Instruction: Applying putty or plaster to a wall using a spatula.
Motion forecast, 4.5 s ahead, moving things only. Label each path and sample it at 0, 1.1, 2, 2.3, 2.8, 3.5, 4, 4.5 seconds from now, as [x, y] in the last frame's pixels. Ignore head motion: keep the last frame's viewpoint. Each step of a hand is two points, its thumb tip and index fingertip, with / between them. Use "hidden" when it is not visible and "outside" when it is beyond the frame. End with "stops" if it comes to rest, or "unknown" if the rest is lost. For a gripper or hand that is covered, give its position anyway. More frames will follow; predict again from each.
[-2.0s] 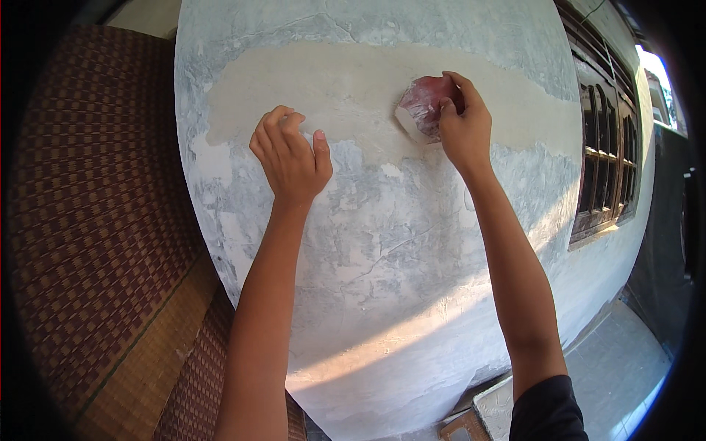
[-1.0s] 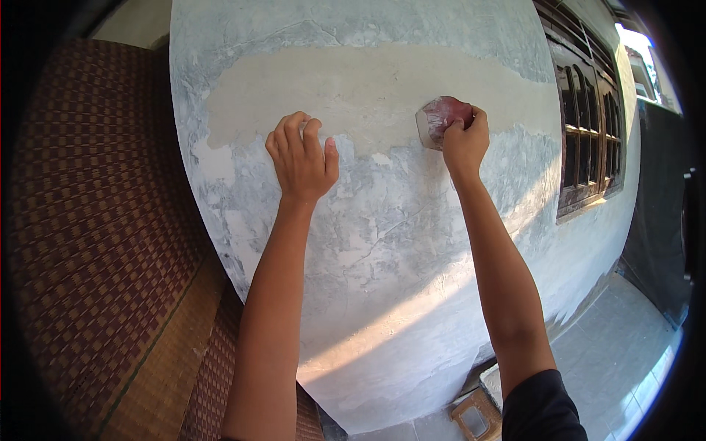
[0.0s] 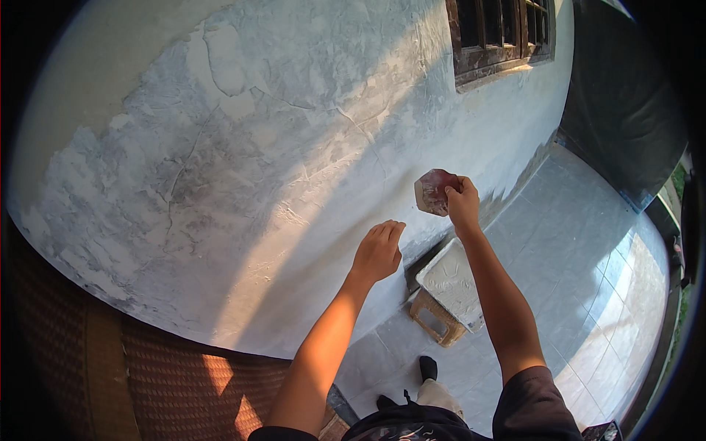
red plastic putty scraper: [436, 191] [469, 274] [464, 280] [467, 282] [469, 298] [444, 256] [417, 186] [339, 117]
left hand: [394, 247]/[402, 227] [436, 317]/[439, 296] [432, 332]/[435, 313] [431, 332]/[433, 314] [426, 337]/[429, 319] [400, 279]/[406, 257] [361, 217]/[371, 188] [248, 156]/[239, 116]
right hand: [446, 188]/[447, 179] [475, 274]/[472, 268] [468, 279]/[463, 276] [470, 279]/[466, 277] [475, 294]/[474, 288] [453, 256]/[452, 250] [429, 190]/[422, 176] [353, 127]/[345, 104]

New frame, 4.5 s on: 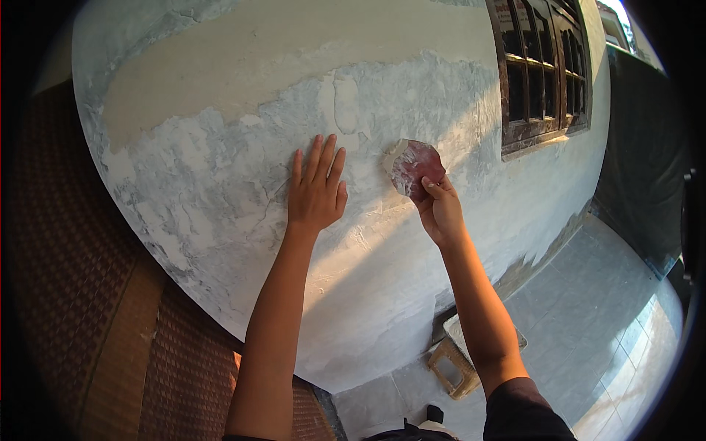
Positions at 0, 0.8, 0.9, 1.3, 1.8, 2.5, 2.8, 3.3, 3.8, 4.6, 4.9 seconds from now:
red plastic putty scraper: [415, 169] [227, 135] [224, 140] [224, 137] [229, 142] [240, 166] [241, 115] [246, 113] [262, 97] [255, 78] [257, 86]
left hand: [341, 182]/[342, 150] [178, 133]/[160, 108] [179, 134]/[159, 111] [175, 138]/[155, 122] [169, 136]/[150, 122] [173, 107]/[155, 97] stops
right hand: [424, 178]/[420, 159] [246, 163]/[232, 132] [242, 165]/[225, 135] [233, 167]/[219, 141] [229, 172]/[221, 147] [243, 192]/[233, 169] [266, 125]/[247, 88] [267, 108]/[265, 79] [278, 93]/[276, 64] [268, 70]/[256, 45] [268, 78]/[258, 52]

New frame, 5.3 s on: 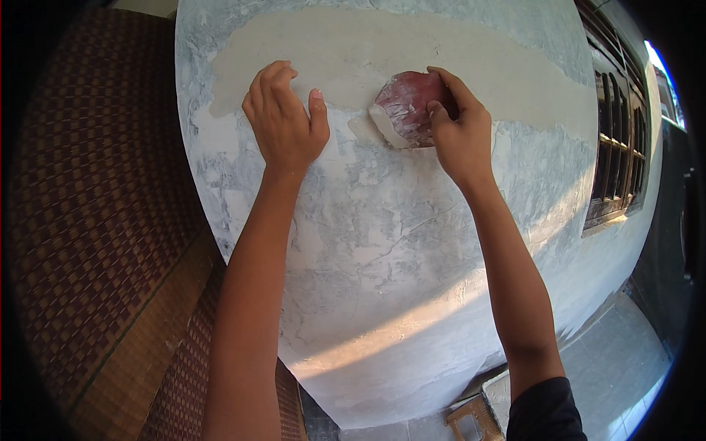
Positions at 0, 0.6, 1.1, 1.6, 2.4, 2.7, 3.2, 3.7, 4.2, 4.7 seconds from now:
red plastic putty scraper: [408, 109] [436, 110] [394, 117] [426, 115] [409, 106] [443, 63] [379, 80] [375, 81] [346, 64] [344, 68]
left hand: [316, 91]/[297, 68] [318, 91]/[297, 69] [315, 91]/[296, 69] [317, 90]/[296, 68] [315, 90]/[295, 70] [316, 89]/[299, 67] [303, 93]/[280, 72] [291, 98]/[266, 80] stops
right hand: [438, 105]/[435, 74] [452, 108]/[452, 82] [431, 111]/[429, 81] [447, 111]/[449, 89] [448, 105]/[452, 84] [465, 55]/[455, 32] [387, 56]/[351, 50] [376, 54]/[343, 52] [363, 48]/[327, 44] [352, 48]/[315, 42]

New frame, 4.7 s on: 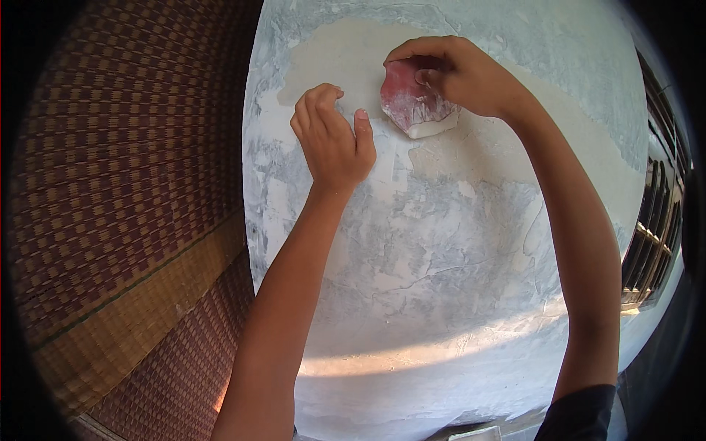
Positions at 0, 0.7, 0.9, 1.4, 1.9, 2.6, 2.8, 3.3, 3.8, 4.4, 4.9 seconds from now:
red plastic putty scraper: [417, 97] [425, 89] [423, 108] [424, 121] [423, 105] [430, 101] [420, 116] [412, 113] [415, 103] [421, 95] [421, 118]
right hand: [430, 80]/[396, 63] [439, 76]/[409, 62] [437, 88]/[408, 73] [441, 99]/[410, 81] [442, 90]/[414, 68] [445, 82]/[424, 62] [440, 92]/[417, 74] [432, 102]/[400, 88] [430, 90]/[395, 73] [434, 83]/[406, 66] [437, 91]/[414, 79]

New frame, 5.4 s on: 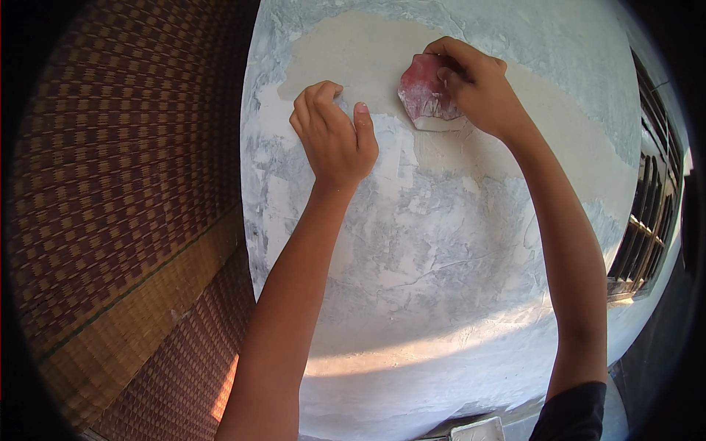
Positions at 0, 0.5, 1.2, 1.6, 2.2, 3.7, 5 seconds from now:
red plastic putty scraper: [431, 92] [440, 94] [477, 100] [491, 113] [457, 190] [473, 218] [513, 361]
left hand: [361, 106]/[340, 84] [360, 106]/[339, 85] [364, 105]/[344, 85] [366, 107]/[346, 86] [374, 113]/[356, 88] [378, 119]/[363, 94] [464, 389]/[477, 381]
right hand: [446, 81]/[422, 66] [460, 79]/[445, 65] [493, 89]/[485, 74] [516, 110]/[516, 104] [477, 202]/[482, 203] [482, 224]/[488, 228] [522, 367]/[522, 369]

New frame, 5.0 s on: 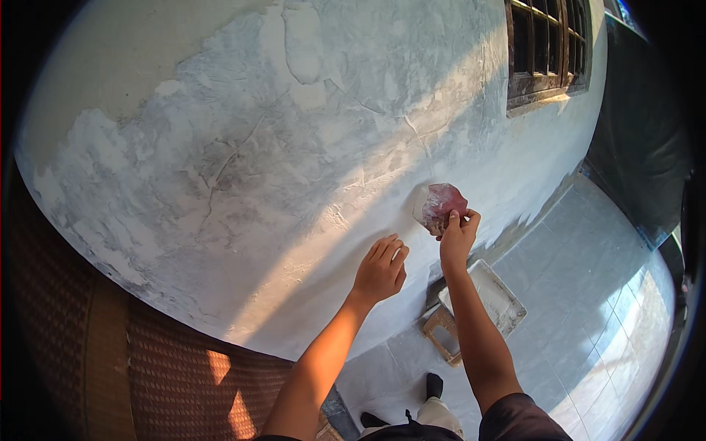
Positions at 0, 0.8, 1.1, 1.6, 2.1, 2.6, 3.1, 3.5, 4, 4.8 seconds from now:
red plastic putty scraper: [440, 207] [486, 296] [498, 301] [496, 304] [494, 304] [493, 304] [496, 311] [495, 322] [476, 317] [432, 205]
left hand: [398, 264]/[404, 250] [446, 330]/[448, 317] [451, 341]/[452, 327] [454, 348]/[454, 337] [449, 353]/[447, 345] unknown
right hand: [454, 210]/[458, 211] [494, 295]/[493, 289] [504, 300]/[503, 295] [502, 303]/[501, 299] unknown

